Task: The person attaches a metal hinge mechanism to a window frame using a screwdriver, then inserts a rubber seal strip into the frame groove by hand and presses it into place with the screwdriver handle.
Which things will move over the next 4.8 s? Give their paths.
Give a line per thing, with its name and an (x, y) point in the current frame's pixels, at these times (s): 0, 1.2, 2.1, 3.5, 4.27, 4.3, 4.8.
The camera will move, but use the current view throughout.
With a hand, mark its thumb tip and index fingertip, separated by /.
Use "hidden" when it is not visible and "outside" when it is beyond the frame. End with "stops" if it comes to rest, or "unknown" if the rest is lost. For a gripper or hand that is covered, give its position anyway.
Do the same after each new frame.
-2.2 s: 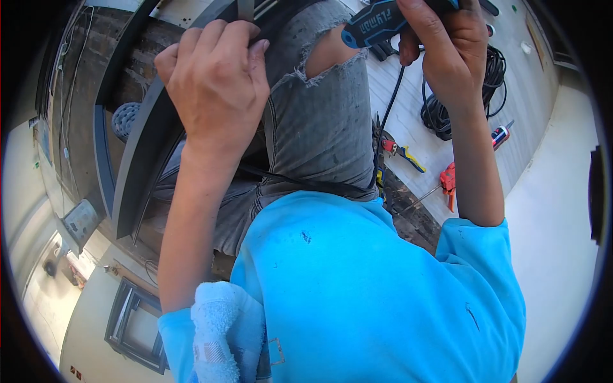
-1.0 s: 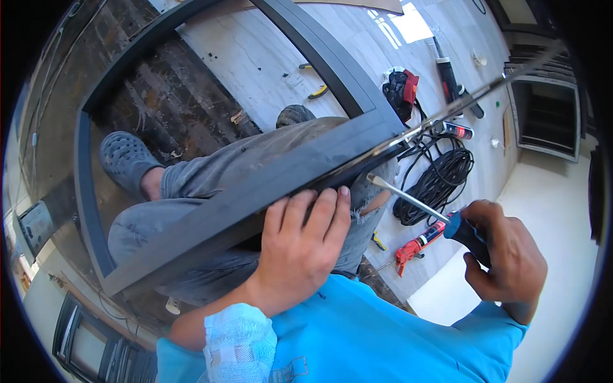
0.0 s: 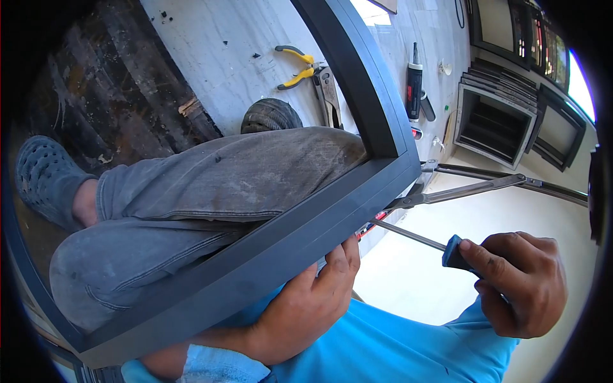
dark grey window frame: (268, 254) (265, 261) (257, 260) (261, 261) stops
blue and black screwdriver: (452, 252) (450, 245) (441, 243) (449, 250) (450, 245) (453, 245) (445, 241)
left hand: (322, 272)/(333, 239) (321, 269)/(331, 239) (324, 270)/(340, 233) stops
right hand: (477, 269)/(456, 242) (492, 281)/(452, 238) (491, 279)/(462, 244) (486, 283)/(456, 245) (487, 276)/(465, 245) (487, 276)/(466, 245) (481, 274)/(456, 244)

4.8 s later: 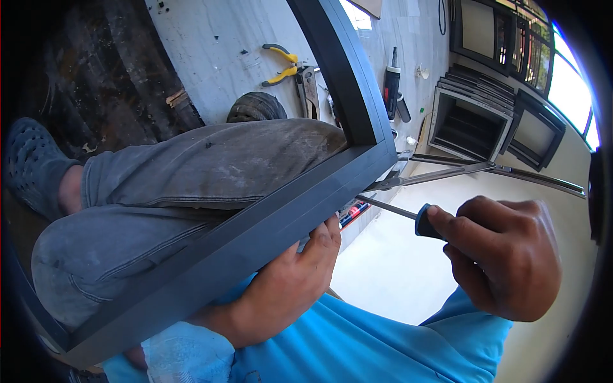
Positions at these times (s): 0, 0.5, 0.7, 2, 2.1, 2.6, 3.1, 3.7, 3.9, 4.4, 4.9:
dark grey window frame: (247, 244) (247, 246) (250, 244) (249, 242) (248, 243) (249, 242) (243, 232) (244, 234) (243, 235) (241, 244) (240, 247)
blue and black screwdriver: (424, 220) (424, 234) (423, 237) (423, 230) (424, 230) (420, 236) (414, 231) (419, 235) (420, 234) (422, 228) (420, 228)
left hand: (310, 254)/(324, 216) (310, 254)/(323, 217) (311, 254)/(323, 218) (308, 254)/(320, 217) (308, 253)/(321, 217) (297, 253)/(310, 221) (308, 249)/(321, 210) (307, 252)/(321, 214) (307, 250)/(323, 213) (304, 258)/(313, 220) (307, 258)/(313, 221)
right hand: (460, 250)/(435, 221) (449, 256)/(430, 232) (446, 258)/(428, 230) (450, 254)/(433, 231) (451, 255)/(435, 226) (445, 257)/(430, 230) (438, 250)/(422, 230) (439, 259)/(431, 230) (446, 257)/(429, 228) (446, 252)/(428, 223) (448, 252)/(428, 224)

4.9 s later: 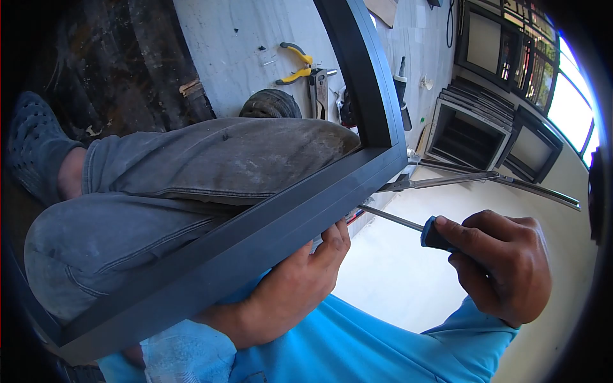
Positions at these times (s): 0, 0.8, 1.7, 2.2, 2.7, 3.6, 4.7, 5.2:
blue and black screwdriver: (430, 232) (431, 228) (430, 220) (427, 214) (418, 214) (438, 241) (422, 252) (424, 245)
right hand: (453, 255)/(439, 228) (463, 252)/(442, 226) (468, 244)/(443, 219) (466, 235)/(439, 207) (460, 226)/(436, 203) (457, 265)/(449, 239) (436, 272)/(429, 247) (449, 264)/(438, 243)

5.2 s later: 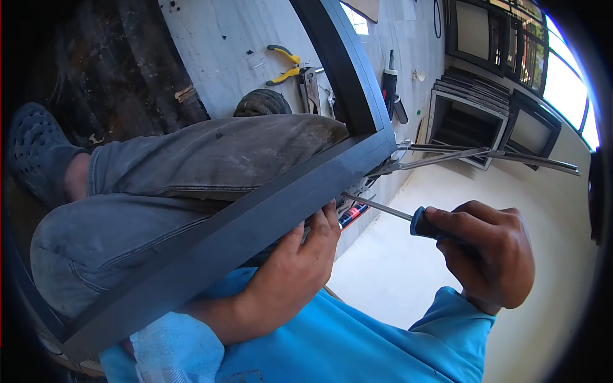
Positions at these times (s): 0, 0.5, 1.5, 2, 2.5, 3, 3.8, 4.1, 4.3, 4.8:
dark grey window frame: (239, 228) (240, 222) (225, 316) (221, 347) (215, 338) (206, 315) (183, 295) (191, 300) (190, 297) (188, 317)
blue and black screwdriver: (419, 221) (423, 217) hidden hidden (451, 249) (359, 252) (350, 252) (363, 276) (342, 250) (337, 260)
black rubber seal strip: hidden hidden (290, 297) (290, 293) (292, 294) (286, 297) (278, 294) stops
left hand: (314, 249)/(316, 214) (310, 247)/(314, 215) (294, 246)/(314, 236) (299, 254)/(318, 234) (292, 250)/(304, 232) (286, 237)/(299, 233) (272, 227)/(284, 224) (275, 229)/(287, 233) (271, 228)/(284, 228) (257, 251)/(271, 244)
right hand: (447, 240)/(432, 217) (446, 241)/(437, 214) (435, 367)/(446, 367) (438, 362)/(442, 364) (471, 272)/(480, 252) (384, 246)/(417, 223) (375, 238)/(401, 230) (400, 268)/(429, 254) (366, 236)/(390, 227) (422, 311)/(445, 293)

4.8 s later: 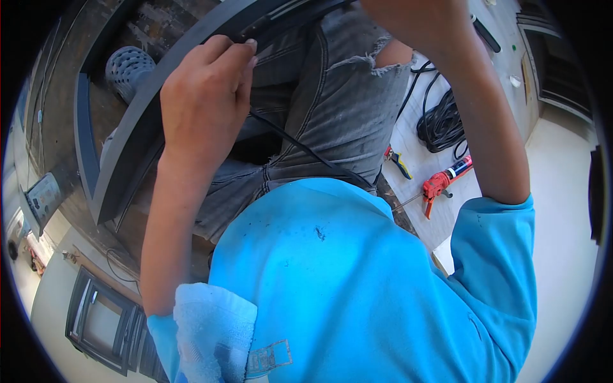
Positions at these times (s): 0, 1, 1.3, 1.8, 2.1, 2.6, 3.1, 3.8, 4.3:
dark grey window frame: (153, 101) (144, 111) (142, 109) (142, 107) (136, 111) (135, 113) (134, 118) (131, 127) (128, 128)
blue and black screwdriver: (289, 15) (260, 24) (271, 21) (254, 28) (233, 36) (232, 35) hidden hidden (230, 48)
black rubber seal strip: (302, 146) (298, 147) (298, 149) (294, 150) (282, 148) (281, 149) (282, 149) (276, 153) (273, 163)
left hand: (246, 64)/(253, 49) (236, 61)/(244, 50) (235, 60)/(239, 51) (232, 69)/(232, 67) (219, 80)/(219, 74) (217, 75)/(221, 66) (219, 81)/(218, 78) (207, 88)/(216, 72) (203, 103)/(204, 87)

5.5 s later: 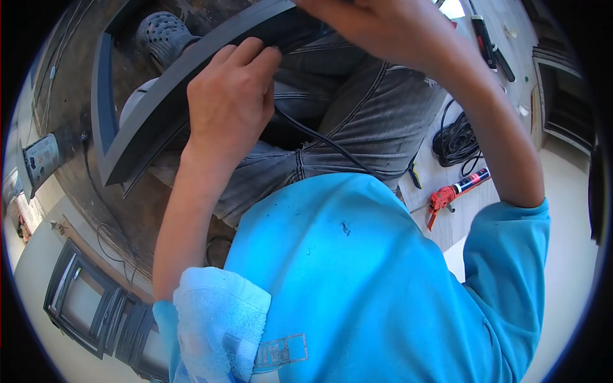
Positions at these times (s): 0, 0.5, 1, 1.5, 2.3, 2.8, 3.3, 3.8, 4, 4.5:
dark grey window frame: (177, 81) (169, 84) (166, 88) (159, 97) (154, 90) (160, 92) (156, 101) (152, 102) (153, 102) (158, 99)
blue and black screwdriver: (311, 21) (295, 12) (284, 15) (269, 43) (269, 39) (262, 42) (256, 46) (250, 50) (247, 43) (253, 40)
black rubber seal strip: (321, 138) (309, 141) (308, 142) (304, 145) (284, 169) (286, 165) (285, 173) (287, 177) (287, 174) (289, 170)
left hand: (262, 76)/(274, 61) (243, 85)/(257, 63) (243, 83)/(259, 64) (239, 82)/(258, 65) (197, 112)/(209, 85) (199, 114)/(216, 85) (204, 119)/(224, 93) (222, 87)/(237, 69) (231, 80)/(245, 65) (227, 84)/(245, 68)
right hand: outside outside (286, 26)/outside outside (257, 4)/outside (206, 6)/outside (221, 15)/outside (246, 9)/outside outside outside

